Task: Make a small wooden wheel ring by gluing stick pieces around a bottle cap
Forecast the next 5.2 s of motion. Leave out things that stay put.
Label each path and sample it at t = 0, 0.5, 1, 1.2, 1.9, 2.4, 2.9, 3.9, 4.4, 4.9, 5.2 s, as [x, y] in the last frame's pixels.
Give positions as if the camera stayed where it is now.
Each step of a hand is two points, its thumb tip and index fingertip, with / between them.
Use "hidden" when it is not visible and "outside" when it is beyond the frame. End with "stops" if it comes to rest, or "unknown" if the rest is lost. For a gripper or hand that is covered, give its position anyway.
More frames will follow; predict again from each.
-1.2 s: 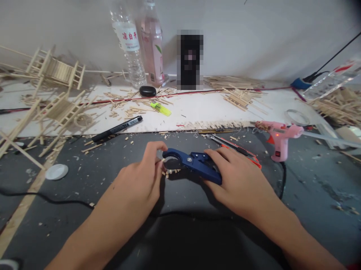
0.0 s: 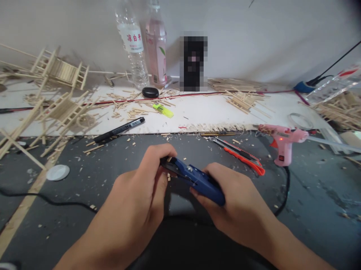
blue cutting pliers: [195, 178] [194, 178] [191, 175] [190, 175] [189, 170] [193, 171] [197, 168] [195, 177] [195, 176] [193, 173] [193, 174]
left hand: [162, 169]/[176, 160] [163, 170]/[176, 165] [164, 167]/[173, 161] [167, 165]/[173, 161] [166, 164]/[172, 160] [166, 171]/[175, 162] [163, 166]/[167, 139] [164, 168]/[175, 160] [166, 170]/[174, 158] [164, 166]/[171, 155] [165, 168]/[171, 156]
right hand: [199, 190]/[206, 190] [201, 191]/[208, 193] [203, 187]/[206, 191] [205, 187]/[206, 192] [204, 182]/[205, 185] [209, 182]/[207, 172] [199, 181]/[199, 176] [201, 188]/[203, 187] [203, 188]/[211, 190] [201, 184]/[207, 186] [201, 186]/[208, 189]

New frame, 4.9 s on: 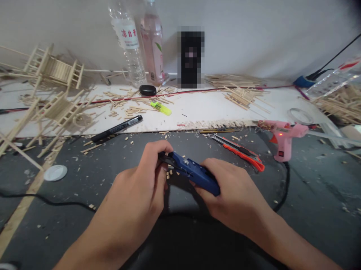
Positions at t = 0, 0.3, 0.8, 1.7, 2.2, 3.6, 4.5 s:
left hand: [162, 164]/[168, 153] [162, 166]/[169, 154] [163, 166]/[170, 156] [163, 169]/[176, 145] [160, 168]/[171, 159] [168, 171]/[176, 161] [162, 166]/[170, 156]
right hand: [200, 182]/[206, 183] [199, 183]/[207, 186] [202, 184]/[210, 185] [203, 179]/[203, 174] [202, 184]/[208, 184] [212, 176]/[207, 165] [204, 186]/[202, 183]

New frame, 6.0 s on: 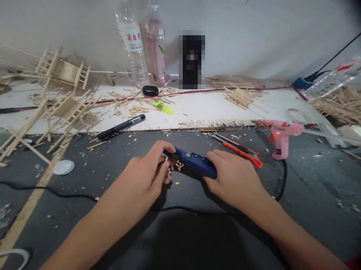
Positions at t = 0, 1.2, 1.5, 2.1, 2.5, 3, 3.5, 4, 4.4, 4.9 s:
blue cutting pliers: [193, 162] [198, 164] [198, 164] [199, 167] [198, 167] [196, 168] [192, 167] [194, 164] [199, 124] [192, 100]
left hand: [169, 161]/[174, 156] [172, 158]/[173, 139] [172, 158]/[176, 139] [171, 159]/[181, 153] [172, 160]/[178, 152] [172, 161]/[179, 157] [167, 159]/[173, 158] [156, 164]/[165, 156] [133, 105]/[129, 102] [155, 117]/[154, 109]
right hand: [208, 170]/[208, 168] [208, 176]/[212, 177] [205, 175]/[205, 173] [204, 178]/[203, 172] [202, 177]/[205, 177] [204, 179]/[210, 181] [204, 176]/[210, 179] [209, 175]/[206, 153] [206, 138]/[210, 116] [196, 110]/[199, 101]

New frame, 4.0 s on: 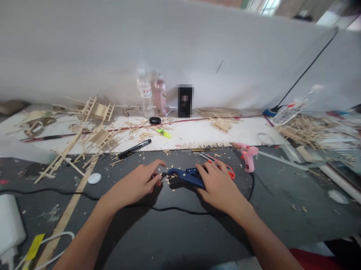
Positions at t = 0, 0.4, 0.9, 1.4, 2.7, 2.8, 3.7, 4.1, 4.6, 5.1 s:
blue cutting pliers: [187, 176] [191, 146] [187, 127] [192, 129] stops
white bottle cap: [94, 178] [94, 178] [94, 178] [94, 178] [173, 182] [189, 186] [181, 191] [183, 193] [183, 195] [182, 191]
left hand: [161, 175]/[167, 170] [147, 135]/[144, 133] [161, 143]/[160, 137] [162, 164]/[164, 164] [171, 193]/[171, 177] [192, 195]/[195, 187] [185, 186]/[184, 183] [182, 190]/[185, 190] [183, 190]/[185, 193] [185, 187]/[185, 188]
right hand: [198, 184]/[196, 168] [196, 157]/[198, 141] [190, 134]/[192, 127] [198, 156]/[196, 151] [195, 177]/[194, 177] [195, 184]/[190, 179] [187, 192]/[184, 187] [188, 190]/[189, 197] [191, 191]/[191, 200] [191, 191]/[186, 191]

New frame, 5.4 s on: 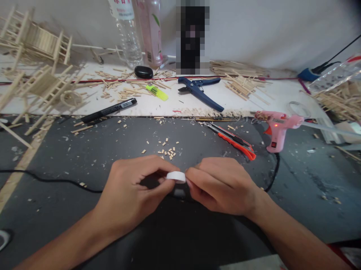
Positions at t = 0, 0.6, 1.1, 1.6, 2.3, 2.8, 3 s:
white bottle cap: [176, 177] [173, 178] [176, 176] [174, 179] [158, 165] [154, 166] [153, 163]
pink hot glue gun: [278, 126] [278, 126] [278, 126] [278, 126] [278, 124] [286, 117] [281, 123]
left hand: [175, 174]/[180, 180] [182, 172]/[179, 173] [181, 172]/[183, 173] [177, 172]/[179, 176] [164, 160]/[161, 162] [164, 161]/[155, 161] [163, 158]/[152, 159]
right hand: [190, 178]/[190, 186] [227, 125]/[223, 112] [188, 177]/[180, 180] [195, 166]/[195, 173] [263, 132]/[268, 134] [260, 121]/[260, 120] [264, 125]/[266, 125]

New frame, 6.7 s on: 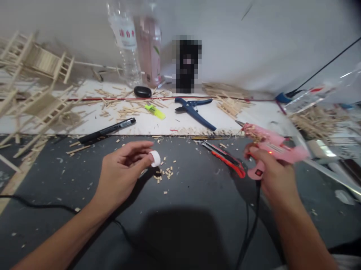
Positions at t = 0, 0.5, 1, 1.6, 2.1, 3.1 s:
white bottle cap: [155, 158] [143, 155] [150, 153] [161, 158] [165, 168] [170, 178]
pink hot glue gun: [250, 158] [261, 146] stops
small cut wood piece: [166, 193] [166, 193] [166, 193] [175, 189] [186, 183] [190, 182]
left hand: [156, 156]/[152, 145] [150, 155]/[145, 153] [159, 162]/[154, 154] [164, 163]/[163, 162] [166, 170]/[166, 172] [167, 177]/[170, 180]

